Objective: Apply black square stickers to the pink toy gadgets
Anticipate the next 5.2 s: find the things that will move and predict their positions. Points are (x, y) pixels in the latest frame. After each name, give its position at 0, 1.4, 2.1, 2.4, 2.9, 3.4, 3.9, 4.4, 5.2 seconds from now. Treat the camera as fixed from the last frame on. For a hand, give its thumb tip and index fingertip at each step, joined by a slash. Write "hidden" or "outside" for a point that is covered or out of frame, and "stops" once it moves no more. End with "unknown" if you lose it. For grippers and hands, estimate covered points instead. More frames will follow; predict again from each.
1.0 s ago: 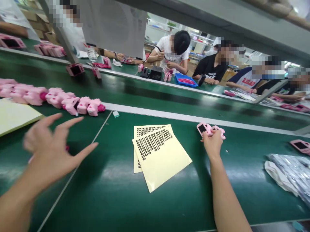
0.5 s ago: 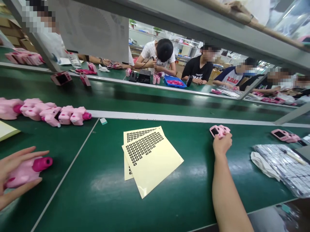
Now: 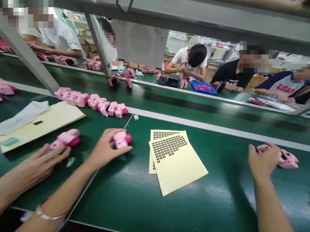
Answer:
pink toy camera: (121, 140) (173, 154) (177, 150) (178, 149) (181, 145) stops
pink toy camera: (67, 139) (67, 139) (122, 143) (108, 147) (107, 145) (138, 145) (138, 147) (137, 148) (136, 149)
left hand: (132, 147)/(127, 132) (118, 125)/(112, 118) (129, 149)/(132, 132) (115, 151)/(116, 132) (116, 140)/(110, 134) (145, 138)/(143, 133) (149, 141)/(150, 137) stops
right hand: (246, 146)/(263, 143) (179, 148)/(178, 147) (184, 145)/(183, 146) (185, 145)/(184, 145) (187, 144)/(187, 143) (188, 146)/(190, 139) (169, 161)/(167, 159) (170, 160)/(169, 160) (167, 160)/(168, 162)

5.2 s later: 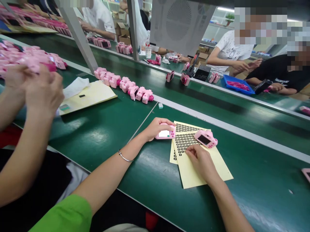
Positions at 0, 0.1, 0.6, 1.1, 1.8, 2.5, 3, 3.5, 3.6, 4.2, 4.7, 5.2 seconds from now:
pink toy camera: (166, 132) (166, 132) (165, 132) (178, 145) (182, 154) (186, 153) (186, 146) (190, 148) (191, 149) (190, 150) (193, 150) (202, 151)
left hand: (174, 130)/(176, 126) (174, 130)/(176, 126) (174, 130)/(176, 126) (180, 124)/(188, 142) (188, 131)/(188, 153) (191, 135)/(193, 145) (190, 142)/(192, 139) (188, 139)/(193, 141) (190, 140)/(193, 141) (192, 144)/(193, 142) (191, 142)/(193, 142) (199, 143)/(201, 141)
right hand: (187, 151)/(187, 153) (187, 151)/(187, 153) (187, 151)/(188, 153) (192, 148)/(191, 151) (187, 149)/(186, 151) (187, 147)/(193, 148) (190, 147)/(191, 145) (192, 146)/(192, 146) (192, 147)/(192, 145) (191, 152)/(192, 147) (194, 149)/(193, 148) (202, 150)/(201, 147)

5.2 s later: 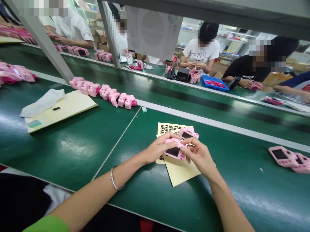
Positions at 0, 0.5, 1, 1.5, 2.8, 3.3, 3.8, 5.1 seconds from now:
pink toy camera: (188, 134) (188, 135) (175, 129) (173, 137) (177, 145) stops
pink toy camera: (174, 150) (247, 145) stops
left hand: (178, 142)/(181, 139) (188, 142)/(195, 126) (180, 140)/(179, 123) (176, 147)/(176, 129) (180, 153)/(184, 137) (183, 143)/(185, 136) (177, 139)/(182, 135) (177, 139)/(183, 135)
right hand: (181, 149)/(182, 145) (249, 149)/(255, 149) (183, 146)/(182, 146) (182, 147)/(182, 147) (182, 143)/(182, 144) (184, 142)/(187, 139) (182, 143)/(182, 141) (181, 144)/(182, 142)

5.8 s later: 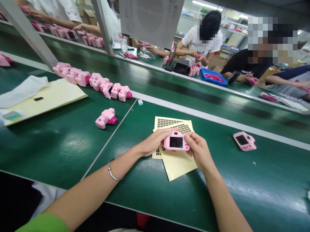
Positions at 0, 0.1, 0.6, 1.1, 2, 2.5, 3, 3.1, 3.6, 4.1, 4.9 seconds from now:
pink toy camera: (177, 141) (177, 141) (179, 145) (177, 145) (194, 133) (230, 137) stops
pink toy camera: (106, 118) (106, 118) (106, 118) (106, 118) (106, 118) (116, 117) (170, 141) (173, 139) (175, 135) (175, 138) (174, 139)
left hand: (173, 131)/(181, 129) (173, 131)/(181, 128) (178, 137)/(184, 131) (177, 135)/(182, 131) (165, 130)/(171, 119) (128, 120)/(120, 113) (175, 150)/(178, 135) (175, 147)/(178, 129) (180, 140)/(179, 126) (171, 126)/(177, 128) (173, 128)/(178, 128)
right hand: (185, 136)/(182, 139) (185, 136)/(182, 139) (179, 138)/(182, 141) (181, 138)/(180, 140) (201, 133)/(200, 131) (229, 139)/(240, 138) (175, 139)/(168, 133) (178, 138)/(175, 133) (178, 138)/(182, 131) (175, 141)/(181, 135) (181, 138)/(182, 137)

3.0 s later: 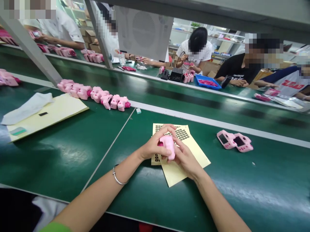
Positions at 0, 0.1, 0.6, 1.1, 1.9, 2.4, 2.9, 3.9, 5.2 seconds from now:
pink toy camera: (167, 147) (169, 145) (172, 141) (172, 144) (171, 145) (171, 144) (171, 145) (169, 140) (166, 138)
left hand: (172, 155)/(175, 140) (172, 152)/(175, 135) (177, 145)/(176, 132) (169, 132)/(174, 134) (170, 134)/(176, 133) (171, 134)/(175, 134) (171, 134)/(175, 136) (167, 130)/(170, 131) (164, 127)/(168, 129)
right hand: (172, 145)/(166, 139) (175, 143)/(173, 139) (176, 143)/(179, 136) (173, 146)/(179, 140) (179, 143)/(180, 142) (179, 143)/(180, 143) (179, 143)/(181, 143) (180, 139)/(180, 138) (165, 154)/(165, 155)

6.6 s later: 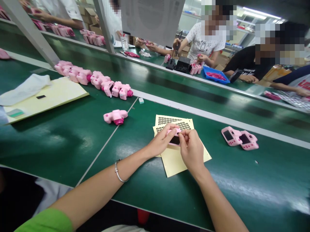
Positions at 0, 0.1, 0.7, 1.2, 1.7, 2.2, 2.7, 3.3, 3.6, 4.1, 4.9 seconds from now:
pink toy camera: (174, 137) (174, 137) (175, 139) (171, 139) (171, 139) (171, 139) (172, 141) (172, 141) (172, 141) (172, 141) (226, 132)
left hand: (177, 129)/(181, 129) (177, 129)/(182, 129) (181, 135)/(180, 130) (175, 131)/(175, 130) (173, 131)/(175, 131) (176, 134)/(175, 130) (175, 132)/(174, 132) (173, 131)/(174, 133) (172, 129)/(174, 132) (174, 132)/(174, 132) (131, 121)/(123, 112)
right hand: (182, 135)/(181, 136) (181, 136)/(181, 137) (182, 137)/(183, 134) (179, 138)/(180, 135) (179, 138)/(180, 136) (179, 139)/(180, 136) (179, 139)/(180, 137) (180, 139)/(181, 136) (180, 139)/(181, 136) (178, 141)/(177, 137) (225, 137)/(233, 135)

